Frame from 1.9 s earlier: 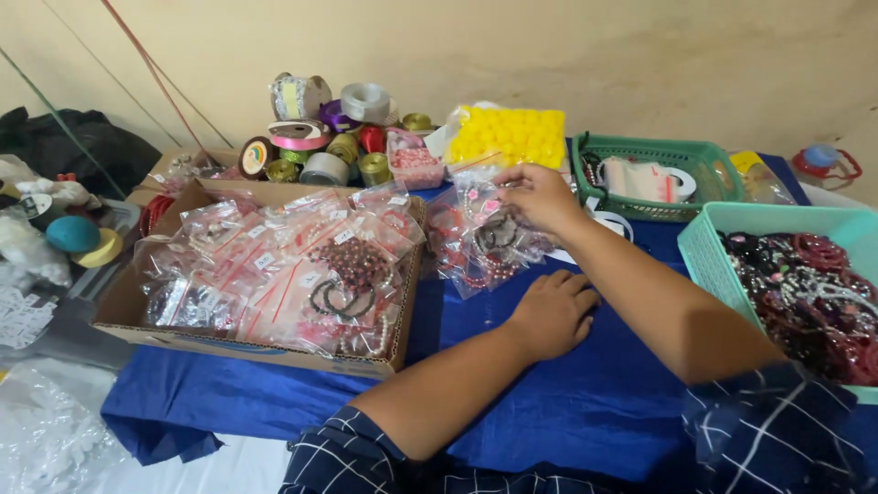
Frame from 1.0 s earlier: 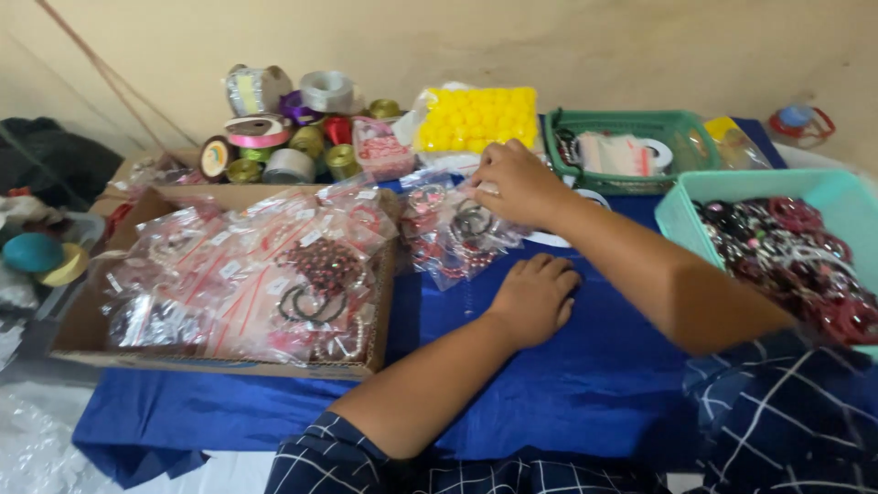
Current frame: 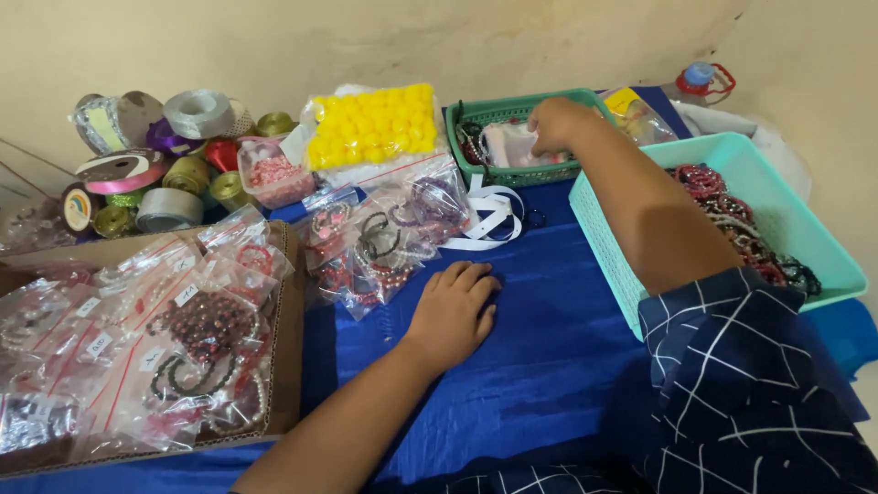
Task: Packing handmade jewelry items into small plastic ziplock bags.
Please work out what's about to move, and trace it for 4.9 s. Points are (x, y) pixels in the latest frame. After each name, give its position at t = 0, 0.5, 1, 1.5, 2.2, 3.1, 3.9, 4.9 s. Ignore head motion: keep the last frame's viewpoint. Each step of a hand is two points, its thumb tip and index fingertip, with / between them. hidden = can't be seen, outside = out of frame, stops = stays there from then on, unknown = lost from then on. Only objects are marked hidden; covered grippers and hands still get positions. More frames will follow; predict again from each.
small clear ziplock bag: hidden (531, 143) (529, 136) (508, 157) (476, 265) (481, 267) (481, 282) (492, 293)
left hand: (491, 311)/(495, 285) (490, 312)/(495, 285) (493, 311)/(497, 285) (480, 282)/(469, 244) (458, 264)/(458, 270) (462, 268)/(440, 243) (491, 295)/(483, 292) (485, 301)/(481, 295)
right hand: (539, 157)/(533, 133) (545, 142)/(539, 138) (544, 131)/(542, 129) (522, 171)/(512, 163) (512, 257)/(508, 239) (522, 264)/(517, 264) (500, 298)/(502, 295) (511, 278)/(514, 278)

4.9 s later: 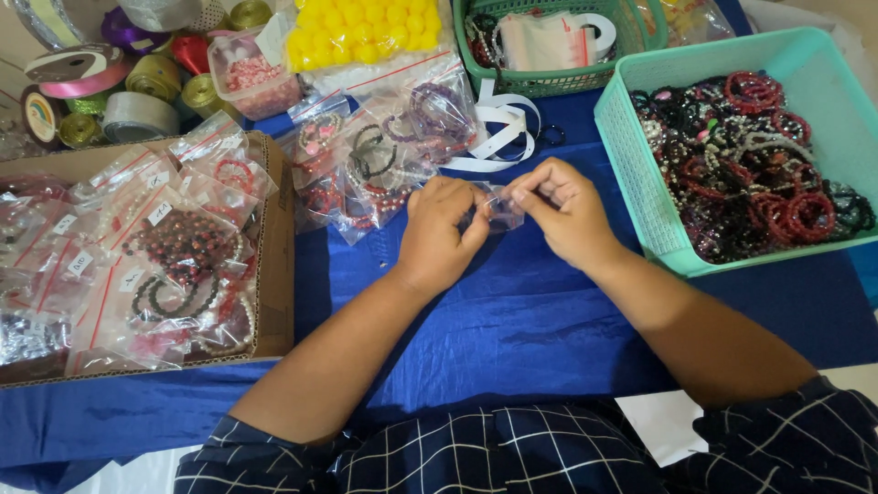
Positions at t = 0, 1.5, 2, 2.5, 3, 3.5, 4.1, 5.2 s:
small clear ziplock bag: (494, 209) (465, 224) (482, 208) (472, 226) (513, 217) (532, 218) (539, 212) (535, 220)
black and silver bead bracelet: hidden hidden hidden hidden hidden (749, 152) (733, 150) (791, 90)
left hand: (486, 216)/(482, 210) (468, 188)/(469, 202) (510, 236)/(489, 175) (501, 228)/(496, 178) (503, 225)/(496, 195) (504, 230)/(499, 197) (505, 226)/(499, 197) (500, 240)/(499, 196)
right hand: (516, 193)/(519, 194) (485, 246)/(486, 234) (504, 217)/(502, 207) (497, 231)/(485, 213) (597, 186)/(603, 159) (747, 161)/(756, 153) (739, 164)/(742, 152) (828, 58)/(821, 15)

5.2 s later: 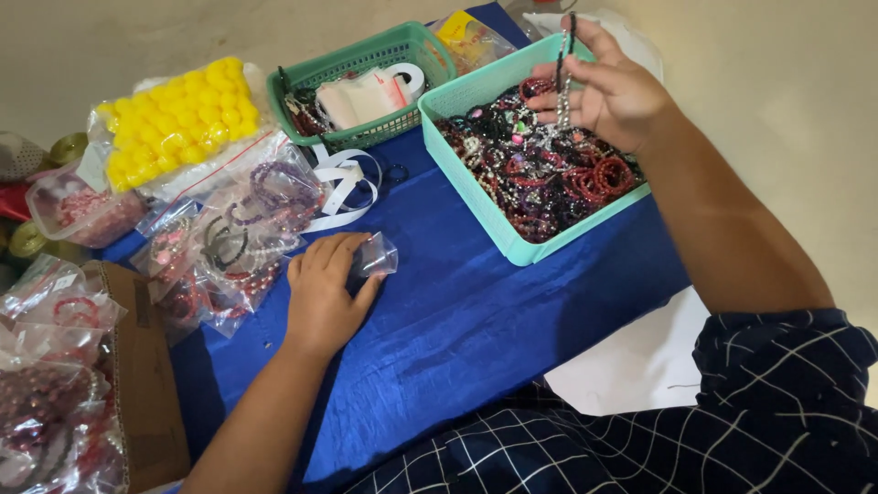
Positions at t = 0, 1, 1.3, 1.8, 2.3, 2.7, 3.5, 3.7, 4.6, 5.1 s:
small clear ziplock bag: (373, 257) (187, 322) stops
black and silver bead bracelet: (564, 82) (336, 178) (337, 225) (346, 268) (369, 244) (390, 239) (384, 224) (382, 219) (370, 255) (307, 241)
left hand: (381, 278)/(364, 238) (335, 243)/(411, 242) (303, 239)/(362, 220) (342, 259)/(341, 222) (321, 241)/(344, 222) (333, 244)/(354, 232) (361, 256)/(364, 265) (325, 248)/(339, 268) (359, 255)/(385, 258) (299, 246)/(279, 203)
right hand: (574, 53)/(561, 22) (337, 218)/(316, 143) (350, 267)/(323, 200) (373, 308)/(335, 269) (381, 213)/(370, 190) (409, 174)/(408, 174) (419, 165)/(418, 181) (434, 153)/(431, 168) (377, 228)/(377, 213) (365, 280)/(352, 266)

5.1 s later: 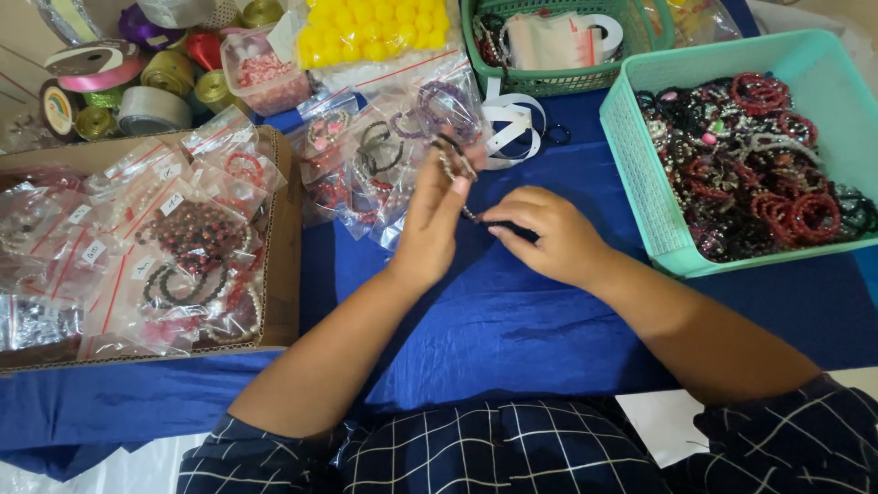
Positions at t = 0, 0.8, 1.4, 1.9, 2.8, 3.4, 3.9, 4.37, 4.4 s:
small clear ziplock bag: (399, 217) (399, 217) (415, 193) (423, 193) (456, 204) (474, 209) (484, 219) stops
black and silver bead bracelet: (458, 176) (499, 207) (504, 190) (507, 189) (515, 178) (509, 197) (502, 217) (495, 218) (494, 218)
left hand: (456, 178)/(445, 128) (494, 204)/(504, 204) (448, 203)/(398, 146) (450, 220)/(413, 155) (479, 226)/(455, 171) (489, 235)/(462, 167) (493, 244)/(482, 181) stops
right hand: (496, 233)/(490, 214) (514, 199)/(497, 198) (516, 190)/(505, 179) (519, 187)/(510, 175) (531, 176)/(523, 162) (521, 189)/(510, 180) (509, 207)/(505, 192) (511, 207)/(514, 188) (511, 207)/(516, 188)

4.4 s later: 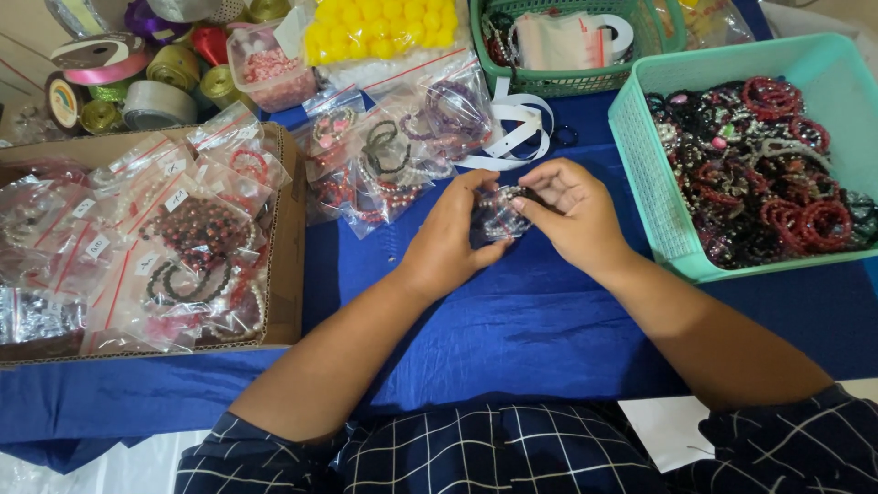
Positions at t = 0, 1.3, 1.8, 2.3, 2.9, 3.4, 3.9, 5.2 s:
small clear ziplock bag: (498, 214) (507, 214) (513, 197) (509, 204) (507, 231) (514, 242) (507, 239) (523, 164)
black and silver bead bracelet: (503, 214) (506, 225) (511, 212) (511, 218) (507, 242) (514, 255) (507, 251) (523, 179)
left hand: (507, 243)/(492, 175) (515, 245)/(521, 208) (508, 236)/(519, 202) (501, 234)/(508, 205) (485, 197)/(490, 199) (494, 204)/(498, 205) (492, 202)/(494, 202) (479, 206)/(499, 191)
right hand: (521, 204)/(526, 185) (544, 174)/(536, 169) (524, 194)/(537, 145) (534, 179)/(527, 154) (520, 195)/(515, 188) (515, 204)/(508, 199) (516, 200)/(513, 198) (569, 105)/(569, 105)

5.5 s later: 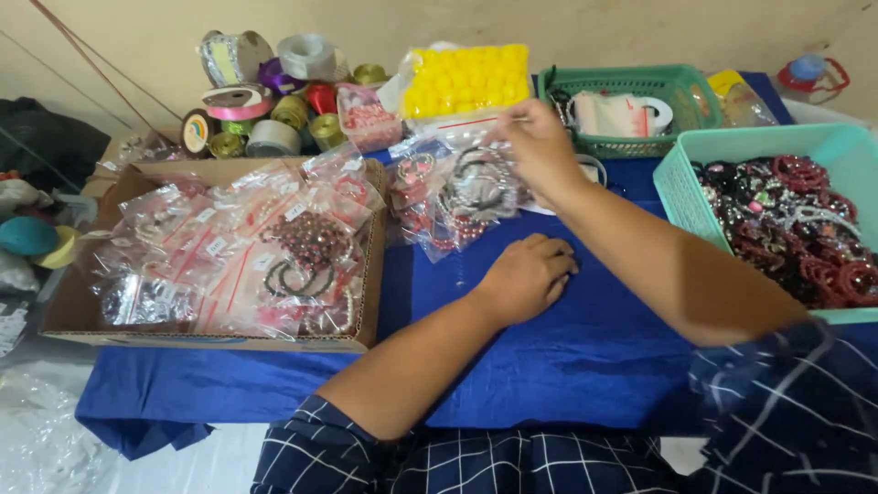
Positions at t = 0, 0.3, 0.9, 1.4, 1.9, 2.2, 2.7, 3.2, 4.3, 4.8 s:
small clear ziplock bag: (477, 172) (453, 155) (447, 165) (426, 169) stops
black and silver bead bracelet: (479, 181) (453, 162) (447, 168) (426, 169) stops
small clear ziplock bag: hidden hidden hidden hidden hidden (610, 125) (628, 120) (595, 135) (543, 238) (552, 249)
left hand: (562, 285)/(573, 274) (563, 282)/(569, 268) (563, 283)/(570, 267) (555, 281)/(562, 261) (555, 281)/(564, 261) (557, 280)/(565, 260) (557, 280)/(564, 260) (556, 256)/(559, 221) (554, 257)/(539, 244) (550, 262)/(546, 251)
right hand: (503, 121)/(506, 115) (465, 113)/(467, 107) (478, 154)/(479, 126) (628, 116)/(638, 106) (634, 137)/(636, 126) (637, 131)/(639, 122) (653, 104)/(644, 103) (608, 165)/(604, 158) (569, 253)/(572, 239) (559, 264)/(553, 250)

